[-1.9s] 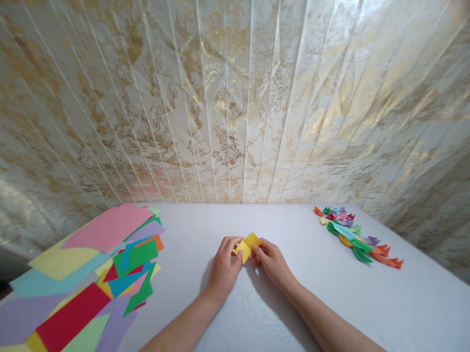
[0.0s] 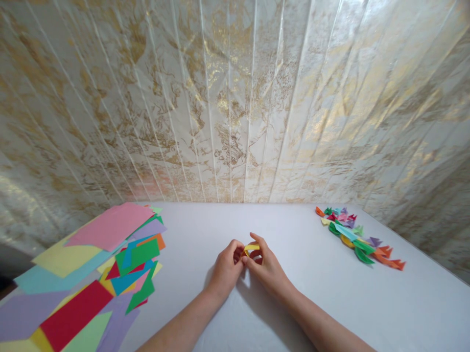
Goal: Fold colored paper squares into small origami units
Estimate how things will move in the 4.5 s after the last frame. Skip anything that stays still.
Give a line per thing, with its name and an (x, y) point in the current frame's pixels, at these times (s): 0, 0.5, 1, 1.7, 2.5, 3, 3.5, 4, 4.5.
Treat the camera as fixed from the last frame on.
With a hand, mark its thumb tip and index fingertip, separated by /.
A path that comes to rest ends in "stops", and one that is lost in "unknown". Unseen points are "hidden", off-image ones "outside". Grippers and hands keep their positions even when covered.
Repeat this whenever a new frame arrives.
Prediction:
left hand: (246, 257)/(246, 254) (244, 248)/(242, 250) (242, 244)/(240, 248) unknown
right hand: (246, 256)/(250, 235) (254, 247)/(255, 249) (256, 244)/(255, 240) (257, 255)/(245, 250) (253, 255)/(246, 256) (254, 246)/(257, 254) (251, 251)/(254, 259) stops

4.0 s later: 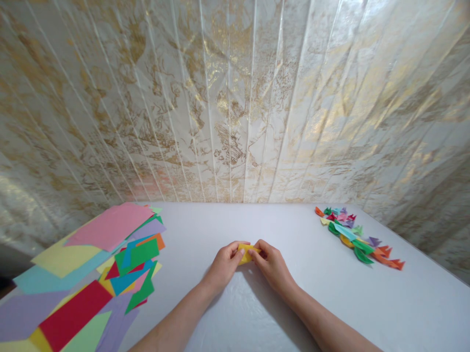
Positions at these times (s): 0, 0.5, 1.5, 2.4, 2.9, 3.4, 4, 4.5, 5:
left hand: (247, 250)/(252, 245) (247, 249)/(252, 246) (242, 244)/(249, 243) (239, 245)/(247, 244) (239, 245)/(246, 245) (238, 244)/(245, 242) stops
right hand: (251, 250)/(254, 259) (250, 250)/(254, 259) (248, 248)/(253, 255) (249, 249)/(255, 253) (249, 245)/(255, 251) (241, 255)/(242, 257) (249, 245)/(246, 260) (253, 241)/(253, 255) (246, 249)/(249, 252)

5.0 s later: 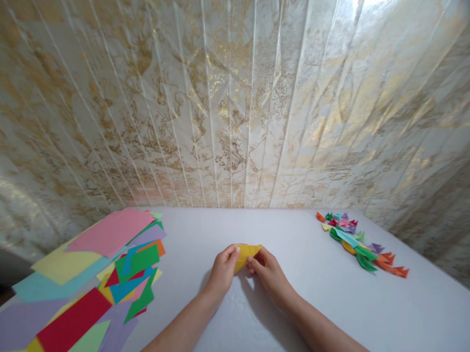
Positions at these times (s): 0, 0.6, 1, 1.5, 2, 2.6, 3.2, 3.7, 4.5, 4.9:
yellow paper square: (245, 253) (246, 271) (242, 263) (235, 257) (240, 266) (246, 255) (248, 253) (248, 254) (249, 258) (250, 259)
left hand: (241, 247)/(247, 249) (250, 255)/(246, 263) (244, 248)/(239, 256) (234, 242)/(230, 249) (244, 251)/(241, 256) (247, 257)/(250, 250) (251, 256)/(253, 256) (249, 257)/(249, 251) (252, 267)/(252, 267) (251, 267)/(253, 267)
right hand: (247, 255)/(251, 258) (248, 261)/(253, 265) (251, 266)/(252, 267) (253, 271)/(254, 272) (251, 269)/(244, 268) (250, 255)/(253, 264) (251, 253)/(255, 262) (250, 254)/(255, 258) (252, 251)/(256, 261) (254, 249)/(256, 260)

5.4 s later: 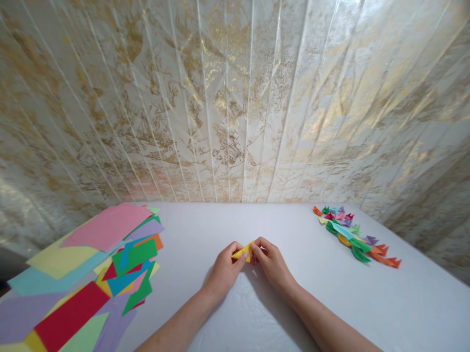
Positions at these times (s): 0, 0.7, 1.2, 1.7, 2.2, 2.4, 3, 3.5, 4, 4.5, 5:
right hand: (251, 244)/(252, 254) (251, 243)/(252, 253) (252, 243)/(252, 252) (251, 244)/(253, 253) (252, 245)/(253, 253) (251, 245)/(253, 254) (248, 245)/(254, 254) (252, 243)/(256, 250) (255, 240)/(258, 247) (250, 249)/(253, 254) (250, 256)/(255, 260)

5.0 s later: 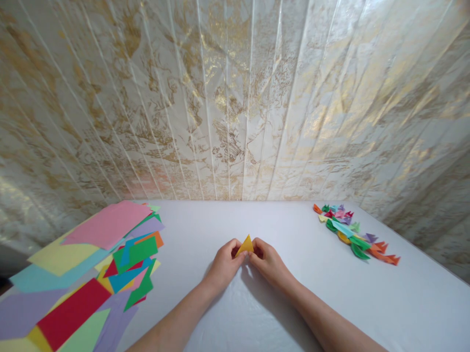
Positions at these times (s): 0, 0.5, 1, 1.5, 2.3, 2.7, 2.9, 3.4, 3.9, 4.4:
left hand: (247, 252)/(245, 255) (246, 250)/(243, 253) (245, 252)/(242, 254) (245, 253)/(241, 254) (238, 241)/(239, 241) (244, 248)/(246, 251) (245, 250)/(244, 254) (241, 245)/(239, 251) (238, 240)/(237, 246) (238, 239)/(238, 246)
right hand: (250, 254)/(255, 257) (257, 251)/(257, 252) (250, 250)/(250, 253) (250, 248)/(250, 253) (255, 242)/(257, 247) (253, 246)/(252, 249) (255, 243)/(251, 242) (254, 244)/(251, 250) (252, 254)/(246, 249) (252, 254)/(245, 250)

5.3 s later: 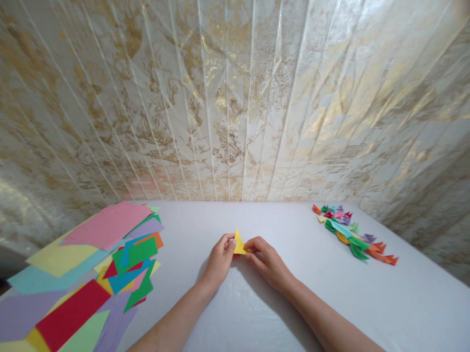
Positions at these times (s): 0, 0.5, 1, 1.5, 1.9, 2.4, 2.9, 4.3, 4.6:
yellow paper square: (239, 244) (240, 246) (245, 246) (244, 253) (243, 252) (244, 251) (247, 253) (244, 257) (243, 258)
left hand: (238, 240)/(240, 238) (238, 242)/(239, 232) (241, 250)/(241, 238) (240, 248)/(236, 233) (241, 251)/(244, 244) (242, 249)/(243, 251) (245, 251)/(243, 253) (242, 249)/(240, 253) (242, 249)/(239, 255)
right hand: (249, 255)/(245, 252) (250, 251)/(246, 253) (252, 251)/(251, 253) (252, 249)/(254, 249) (250, 252)/(251, 253) (250, 253)/(252, 257) (249, 249)/(256, 258) (248, 251)/(252, 260) (253, 245)/(251, 259)

